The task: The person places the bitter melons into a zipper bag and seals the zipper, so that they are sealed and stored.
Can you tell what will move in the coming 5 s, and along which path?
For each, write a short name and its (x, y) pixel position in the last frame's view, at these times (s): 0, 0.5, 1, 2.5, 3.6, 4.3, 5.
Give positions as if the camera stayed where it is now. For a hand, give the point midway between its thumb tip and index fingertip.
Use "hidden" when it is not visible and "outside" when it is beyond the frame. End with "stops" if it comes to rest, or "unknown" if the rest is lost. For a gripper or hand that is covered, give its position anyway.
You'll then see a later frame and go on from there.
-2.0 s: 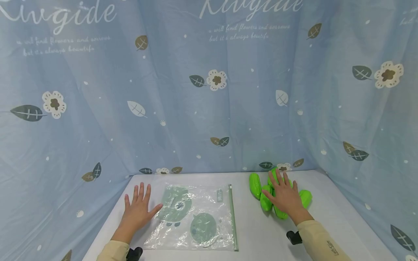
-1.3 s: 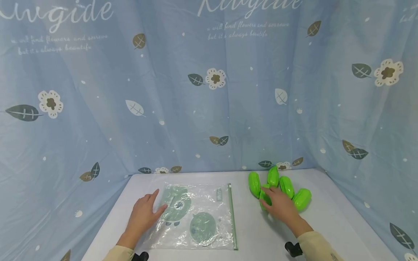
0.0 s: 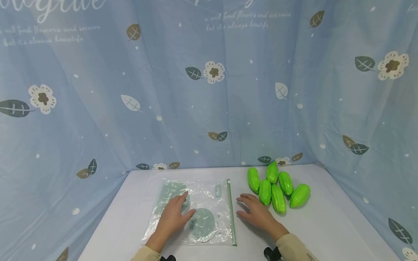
left hand: (187, 202) (201, 204) (213, 203) (227, 198) (223, 204) (222, 209) (222, 208)

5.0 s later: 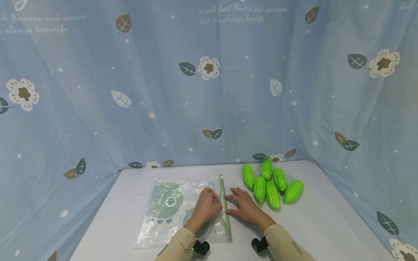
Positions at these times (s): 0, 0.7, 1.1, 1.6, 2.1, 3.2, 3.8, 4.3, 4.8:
left hand: (217, 206) (211, 199) (212, 197) (215, 203) (219, 204) (217, 198) (210, 197) (216, 206) (217, 209)

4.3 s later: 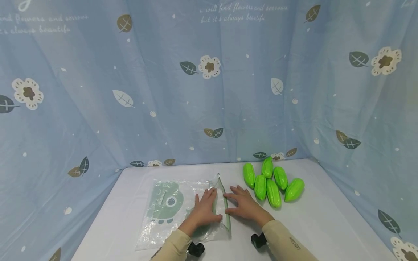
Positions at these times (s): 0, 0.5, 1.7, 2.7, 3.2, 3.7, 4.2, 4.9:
left hand: (217, 204) (218, 208) (211, 196) stops
right hand: (222, 205) (222, 205) (226, 204) (226, 204) (226, 202) (226, 202) (228, 201) (237, 204)

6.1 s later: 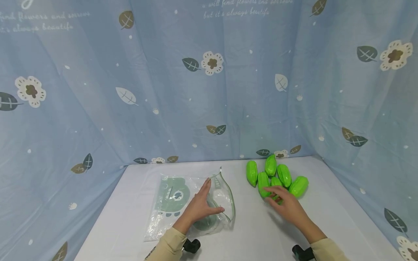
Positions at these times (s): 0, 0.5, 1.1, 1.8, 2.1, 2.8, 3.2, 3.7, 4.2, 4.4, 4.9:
green bitter melon: (276, 188) (277, 191) (277, 191) (277, 196) (277, 200) (274, 211) (269, 214) (261, 209) (254, 203) (252, 201) (250, 199)
right hand: (264, 196) (274, 191) (275, 190) (275, 196) (274, 201) (270, 213) (265, 217) (257, 210) (251, 204) (249, 202) (247, 201)

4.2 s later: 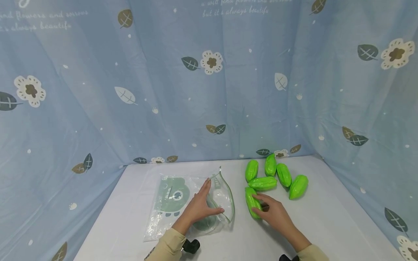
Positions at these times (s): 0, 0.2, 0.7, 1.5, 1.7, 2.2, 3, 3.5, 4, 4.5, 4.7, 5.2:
green bitter melon: (253, 203) (252, 201) (250, 199) (247, 198) (246, 197) (241, 197) (233, 198) (230, 197) (228, 197) (227, 197) (226, 197) (223, 196)
right hand: (250, 203) (249, 202) (247, 200) (245, 199) (243, 198) (238, 198) (231, 199) (227, 197) (224, 197) (225, 196) (224, 197) (221, 196)

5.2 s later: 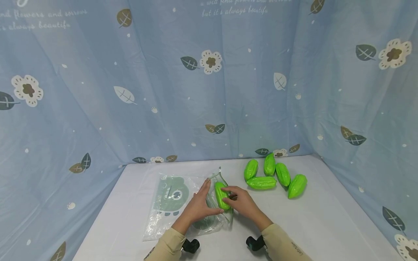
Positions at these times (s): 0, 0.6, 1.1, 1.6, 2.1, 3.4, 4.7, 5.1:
right hand: (220, 196) (217, 196) (215, 196) (215, 195) (217, 195) (239, 195) (261, 189) (263, 183)

